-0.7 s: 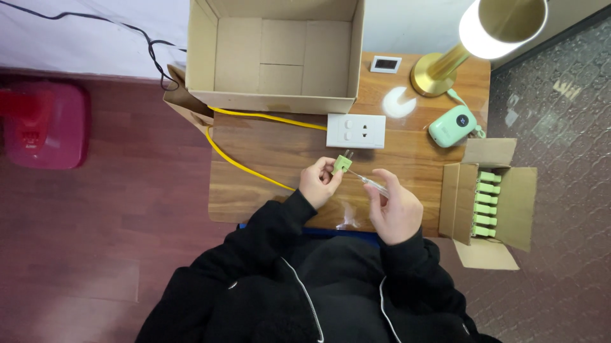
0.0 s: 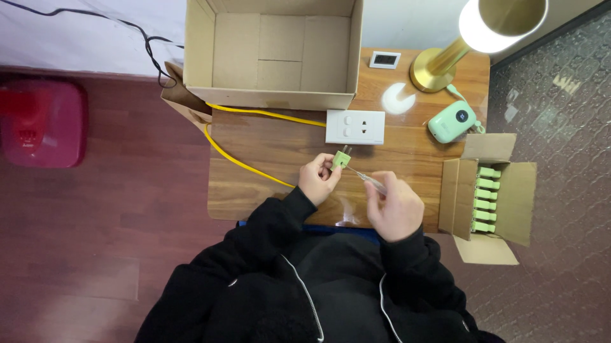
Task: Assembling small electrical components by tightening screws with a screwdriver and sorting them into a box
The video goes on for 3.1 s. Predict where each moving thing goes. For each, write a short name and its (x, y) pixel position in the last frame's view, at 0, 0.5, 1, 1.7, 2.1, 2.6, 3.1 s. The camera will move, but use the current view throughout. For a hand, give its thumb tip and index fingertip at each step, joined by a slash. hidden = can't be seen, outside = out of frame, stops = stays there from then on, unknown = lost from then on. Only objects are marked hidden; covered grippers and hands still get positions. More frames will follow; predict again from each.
clear-handled screwdriver: (370, 180) (367, 180) (370, 182) (370, 179) (377, 178) (406, 160) (406, 161)
right hand: (367, 183)/(373, 180) (368, 182)/(375, 187) (368, 188)/(375, 182) (368, 180)/(378, 185) (383, 181)/(384, 181) (408, 173)/(416, 170) (342, 176)/(341, 172)

